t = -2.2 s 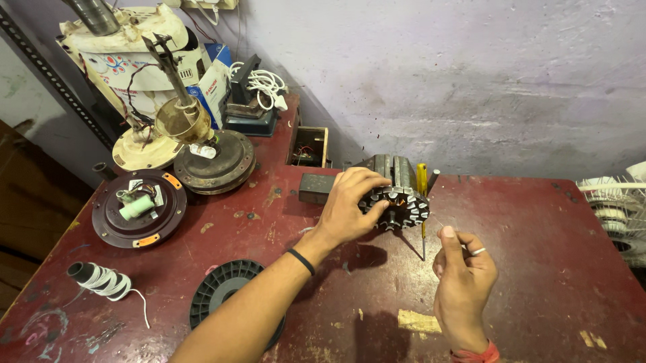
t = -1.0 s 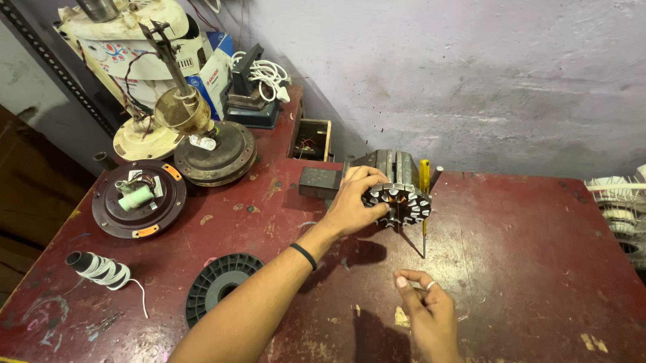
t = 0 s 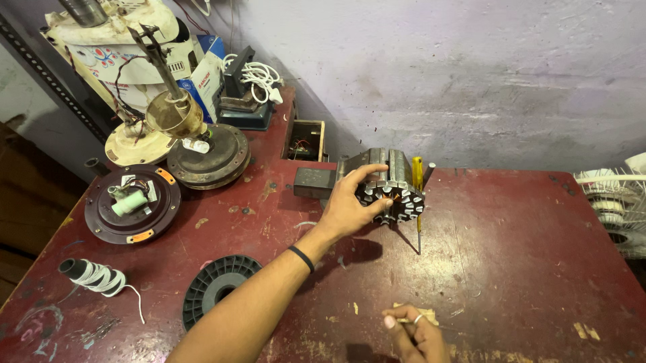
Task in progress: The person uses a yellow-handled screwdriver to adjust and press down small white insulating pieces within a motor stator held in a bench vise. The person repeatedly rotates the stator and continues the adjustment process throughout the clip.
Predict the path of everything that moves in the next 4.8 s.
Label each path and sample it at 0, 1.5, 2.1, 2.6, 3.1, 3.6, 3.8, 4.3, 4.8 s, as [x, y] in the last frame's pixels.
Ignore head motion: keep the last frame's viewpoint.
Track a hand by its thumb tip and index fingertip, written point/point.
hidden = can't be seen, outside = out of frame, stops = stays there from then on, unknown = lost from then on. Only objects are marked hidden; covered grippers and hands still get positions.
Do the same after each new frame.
left hand: [390, 204]/[386, 168] [363, 205]/[387, 192] [382, 225]/[386, 211] [383, 206]/[371, 201] [379, 200]/[390, 182] [375, 204]/[381, 181] [377, 205]/[388, 181] [373, 204]/[379, 186] [385, 207]/[386, 177]
right hand: [388, 323]/[386, 323] [387, 222]/[388, 212] [390, 299]/[386, 290] [413, 230]/[414, 219] [407, 206]/[408, 197] [407, 206]/[410, 198] [415, 208]/[419, 200] [395, 242]/[392, 230] [390, 301]/[382, 298]

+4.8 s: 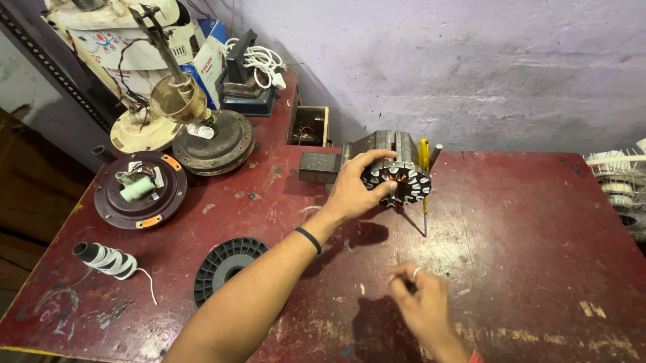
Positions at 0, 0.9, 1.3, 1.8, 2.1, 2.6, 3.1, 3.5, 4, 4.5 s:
left hand: [392, 186]/[393, 155] [381, 183]/[390, 153] [372, 188]/[397, 176] [391, 205]/[397, 195] [393, 194]/[386, 185] [378, 186]/[391, 170] [377, 184]/[394, 163] [375, 181]/[383, 157] [375, 182]/[382, 162] [396, 176]/[385, 147]
right hand: [397, 280]/[389, 277] [395, 220]/[393, 211] [394, 202]/[390, 198] [390, 292]/[386, 287] [415, 260]/[417, 243] [427, 226]/[429, 217] [430, 208]/[427, 193] [421, 212]/[419, 194] [421, 209]/[418, 194] [418, 214]/[413, 203]

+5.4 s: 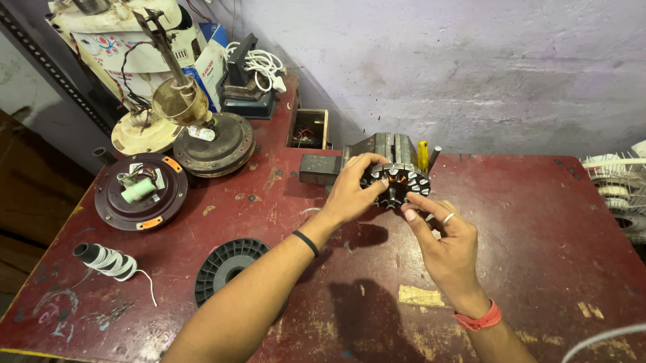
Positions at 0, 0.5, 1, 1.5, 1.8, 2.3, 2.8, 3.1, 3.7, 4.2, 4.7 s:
yellow-handled screwdriver: [423, 163] [423, 163] [423, 163] [423, 163] [423, 163] [422, 185] [534, 177] [471, 124] [464, 128] [465, 128] [466, 141]
right hand: [409, 214]/[409, 194] [422, 213]/[418, 199] [419, 236]/[412, 225] [427, 224]/[427, 213] [418, 223]/[427, 209] [421, 226]/[421, 229] [452, 182]/[443, 181] [412, 161]/[411, 172] [407, 162]/[415, 172] [409, 161]/[413, 172] [412, 174]/[413, 180]

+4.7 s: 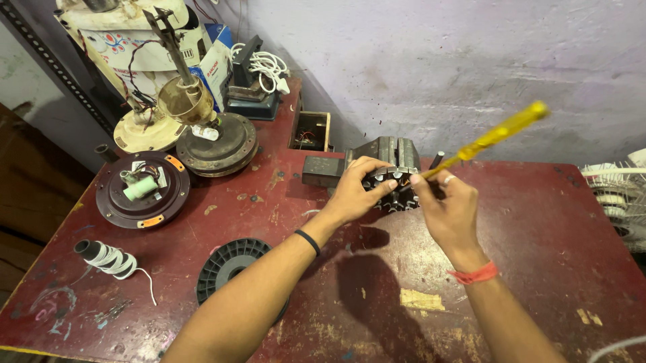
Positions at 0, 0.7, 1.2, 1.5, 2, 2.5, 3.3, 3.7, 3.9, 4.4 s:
yellow-handled screwdriver: [474, 148] [434, 235] [436, 249] stops
left hand: [395, 185]/[390, 170] [394, 189]/[388, 172] [394, 189]/[387, 170] [392, 189]/[387, 171] [386, 189]/[388, 168] [384, 187]/[389, 157] [398, 184]/[385, 160] [396, 186]/[386, 158] [396, 184]/[387, 159] [387, 252]/[377, 236]
right hand: [416, 179]/[416, 185] [438, 274]/[439, 283] [414, 200]/[417, 197] [408, 192]/[407, 185] [400, 269]/[391, 261] [407, 299]/[404, 291] [428, 291]/[424, 287] [425, 292]/[423, 287] [422, 292]/[421, 289] [442, 221]/[447, 204]

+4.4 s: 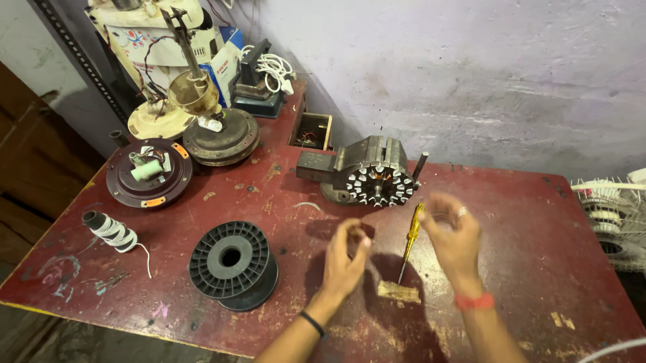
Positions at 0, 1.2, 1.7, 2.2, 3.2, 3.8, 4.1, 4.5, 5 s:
left hand: [368, 240]/[361, 225] [358, 319]/[357, 323] [369, 324]/[376, 307] [387, 206]/[391, 192] [377, 181]/[381, 185] [387, 220]/[396, 215] [377, 269]/[387, 262] [345, 315]/[364, 307] [349, 336]/[364, 332]
right hand: [421, 215]/[428, 199] [400, 172]/[407, 154] [384, 194]/[381, 196] [387, 230]/[384, 224] [383, 154]/[384, 153] [389, 159]/[384, 159] [392, 157]/[387, 157] [385, 178]/[391, 152] [385, 178]/[402, 158]

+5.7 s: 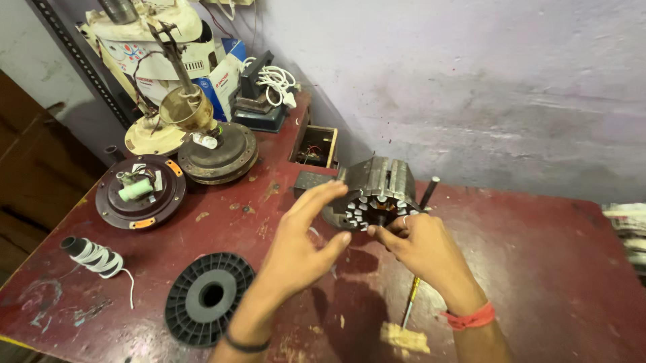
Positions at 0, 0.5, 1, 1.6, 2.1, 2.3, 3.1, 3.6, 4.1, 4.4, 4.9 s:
left hand: [345, 237]/[343, 187] [363, 201]/[383, 162] [380, 230]/[386, 219] [388, 215]/[379, 223] [382, 196]/[378, 204] [382, 194]/[383, 200] [364, 189]/[384, 174] [357, 187]/[362, 182] [367, 207]/[372, 209] [383, 201]/[380, 203] [378, 189]/[373, 198]
right hand: [379, 231]/[393, 242] [375, 258]/[379, 260] [385, 271]/[394, 275] [407, 216]/[406, 210] [400, 188]/[404, 183] [401, 184]/[405, 179] [399, 165]/[403, 158] [399, 213]/[398, 183] [395, 210]/[395, 194] [403, 179]/[402, 177] [406, 167]/[406, 158]

